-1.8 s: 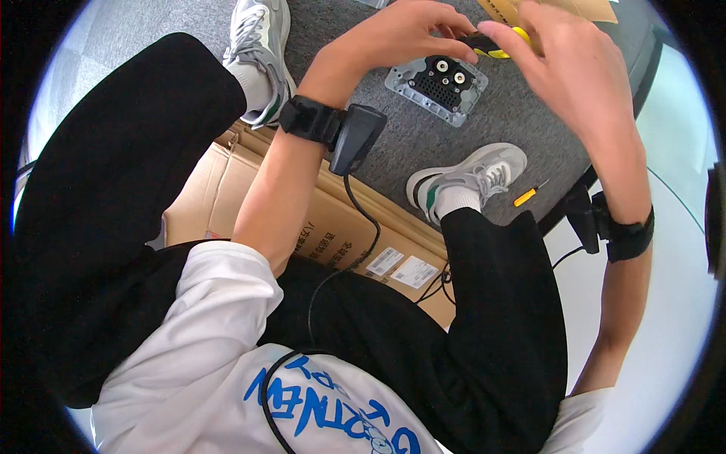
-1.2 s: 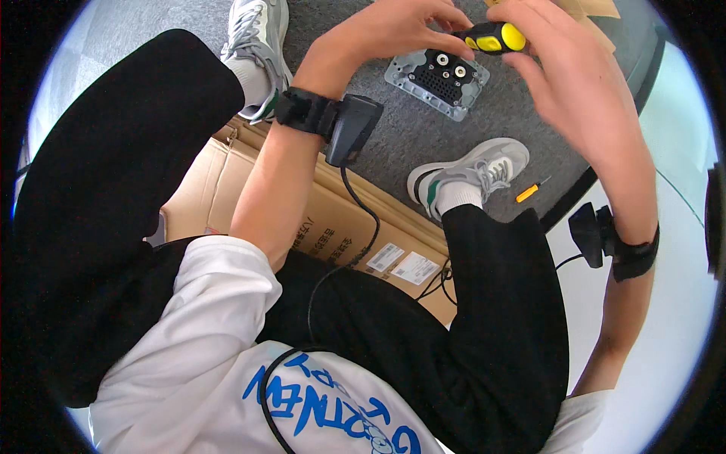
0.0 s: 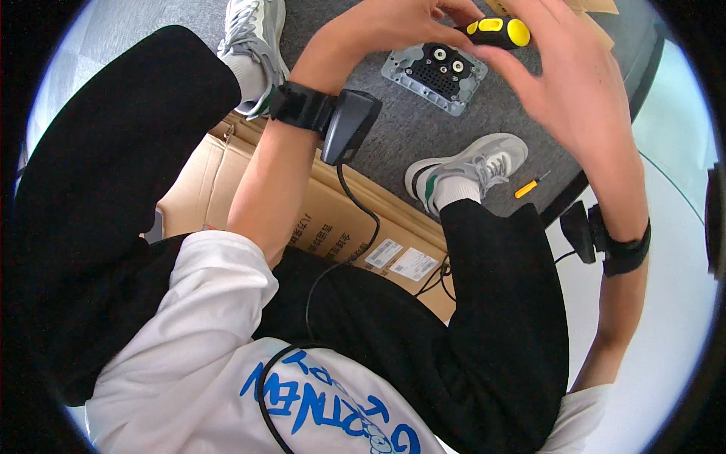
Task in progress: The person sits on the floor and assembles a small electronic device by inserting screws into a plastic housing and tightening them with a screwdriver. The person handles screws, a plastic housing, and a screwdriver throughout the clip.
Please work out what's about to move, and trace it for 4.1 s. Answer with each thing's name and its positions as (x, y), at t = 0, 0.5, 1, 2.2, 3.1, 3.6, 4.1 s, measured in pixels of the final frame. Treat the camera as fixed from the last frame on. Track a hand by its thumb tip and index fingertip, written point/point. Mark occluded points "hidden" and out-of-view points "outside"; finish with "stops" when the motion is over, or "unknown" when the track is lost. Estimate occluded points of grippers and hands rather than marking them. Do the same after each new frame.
black and yellow screwdriver: (488, 32) (484, 24) (487, 38) (477, 33) (472, 40) (477, 40) (463, 45)
left hand: (469, 46)/(480, 27) (460, 40)/(480, 26) (463, 44)/(478, 29) (457, 42)/(472, 24) (415, 68)/(403, 38) (420, 61)/(399, 44) (425, 64)/(405, 52)
right hand: (489, 46)/(516, 23) (519, 51)/(522, 23) (503, 51)/(517, 29) (495, 39)/(523, 23) (470, 49)/(493, 36) (492, 58)/(490, 25) (501, 58)/(482, 40)

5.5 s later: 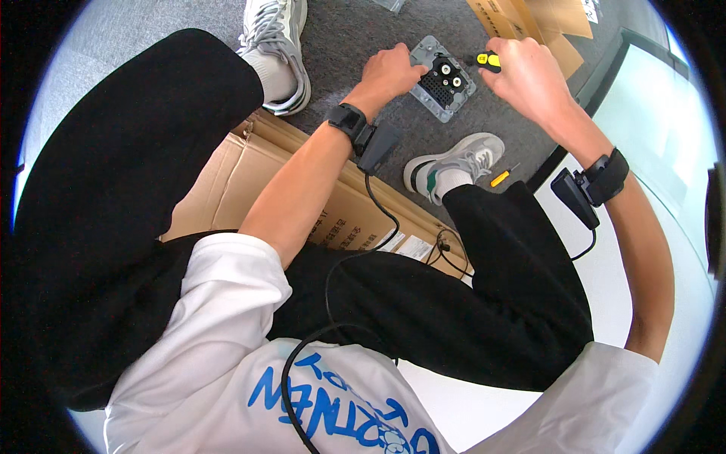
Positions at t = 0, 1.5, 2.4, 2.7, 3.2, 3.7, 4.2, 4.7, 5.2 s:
black and yellow screwdriver: (484, 60) (515, 120) (508, 120) (506, 120) (495, 83) (503, 57) (512, 86) (506, 95) (513, 111)
gray housing with black perforated plate: (439, 79) (426, 72) (428, 74) (428, 74) (424, 73) (432, 79) stops
left hand: (424, 70)/(402, 57) (410, 61)/(389, 57) (410, 63)/(392, 59) (410, 63)/(391, 58) (409, 62)/(385, 62) (476, 76)/(481, 51) (498, 102)/(508, 80) (502, 109)/(517, 83) (510, 123)/(517, 101)
right hand: (486, 71)/(495, 57) (511, 123)/(522, 118) (505, 124)/(516, 122) (502, 124)/(513, 120) (515, 84)/(531, 72) (501, 68)/(516, 65) (516, 94)/(534, 89) (518, 94)/(537, 101) (531, 120)/(544, 121)

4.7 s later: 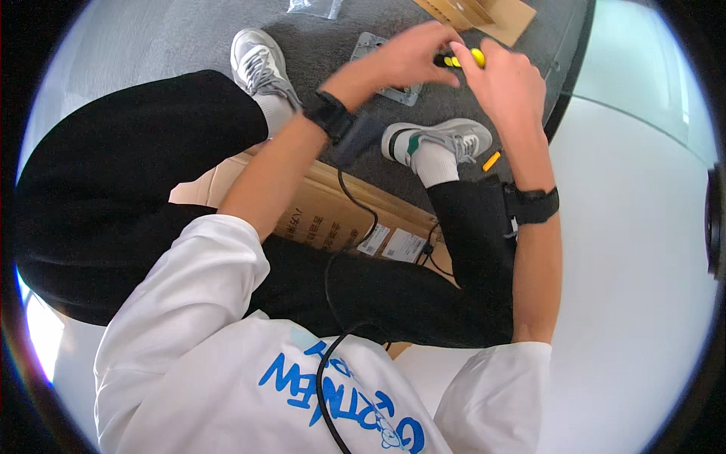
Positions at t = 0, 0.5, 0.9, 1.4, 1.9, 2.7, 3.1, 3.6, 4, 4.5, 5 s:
black and yellow screwdriver: (451, 60) (464, 74) (466, 76) (477, 73) (485, 78) (484, 73) (491, 73) (484, 73) (492, 75) stops
left hand: (455, 77)/(462, 48) (466, 88)/(466, 64) (469, 89)/(472, 58) (480, 91)/(476, 60) (487, 96)/(483, 65) (488, 91)/(482, 57) (491, 92)/(485, 58) (488, 90)/(485, 52) (495, 94)/(491, 56) (489, 93)/(490, 53) (486, 94)/(490, 55)
right hand: (457, 52)/(485, 56) (484, 77)/(500, 76) (484, 77)/(497, 73) (485, 86)/(491, 71) (492, 85)/(503, 80) (486, 77)/(498, 63) (494, 78)/(508, 81) (483, 66)/(501, 75) (493, 72)/(506, 69) (491, 76)/(503, 69) (494, 75)/(508, 73)

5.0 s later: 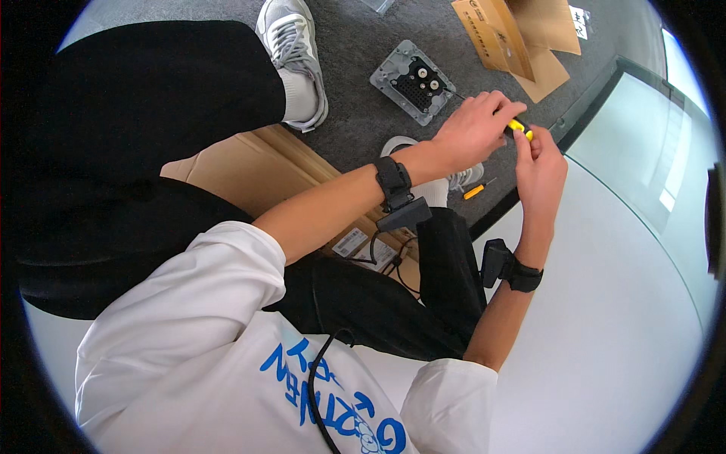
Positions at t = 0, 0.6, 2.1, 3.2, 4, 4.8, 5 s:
black and yellow screwdriver: (514, 125) (509, 133) (498, 129) (490, 129) (501, 116) (493, 113) (484, 107)
left hand: (501, 141)/(521, 109) (495, 135)/(517, 112) (483, 139)/(498, 117) (477, 134)/(488, 117) (476, 120)/(492, 91) (398, 62)/(392, 47) (397, 74)/(392, 64)
right hand: (517, 129)/(528, 129) (515, 139)/(524, 131) (505, 143)/(518, 133) (495, 152)/(515, 134) (514, 130)/(526, 127) (499, 121)/(517, 108) (498, 114)/(519, 120)

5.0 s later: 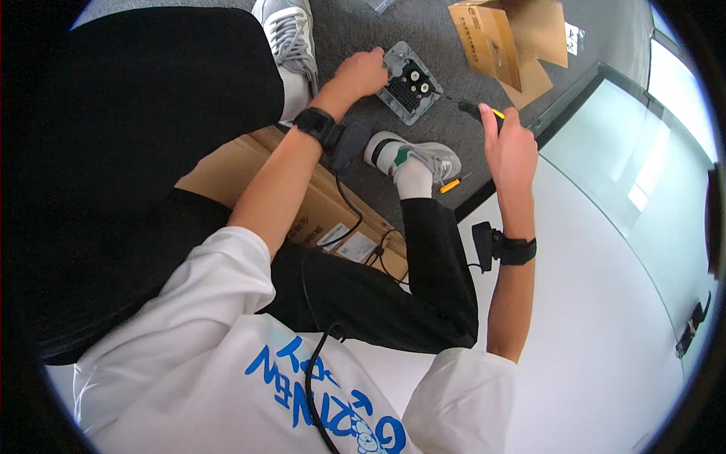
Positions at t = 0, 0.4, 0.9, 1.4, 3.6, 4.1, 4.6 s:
black and yellow screwdriver: (471, 109) (478, 113) (475, 118) (473, 125) (465, 114) (464, 116) (466, 120)
right hand: (484, 117)/(503, 123) (487, 122)/(509, 124) (482, 135)/(494, 118) (479, 142)/(489, 130) (490, 140)/(480, 113) (487, 138)/(476, 110) (481, 136)/(475, 114)

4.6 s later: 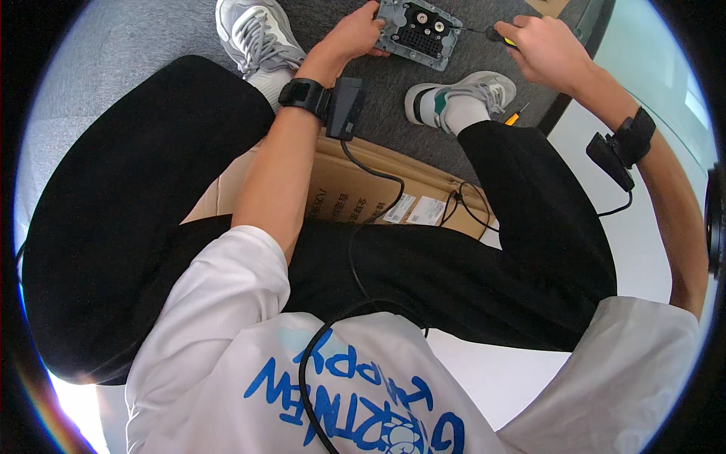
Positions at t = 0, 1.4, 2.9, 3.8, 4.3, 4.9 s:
black and yellow screwdriver: (495, 35) (488, 38) (490, 81) hidden hidden hidden
gray housing with black perforated plate: (417, 32) (410, 29) (404, 31) stops
left hand: (380, 22)/(384, 17) (375, 20)/(375, 15) (365, 19)/(366, 11) outside (485, 76)/(511, 43) (459, 50)/(470, 37)
right hand: (520, 48)/(501, 25) (506, 47)/(497, 29) (503, 95)/(497, 71) (487, 34)/(504, 17) (500, 69)/(517, 39) (492, 66)/(502, 55)

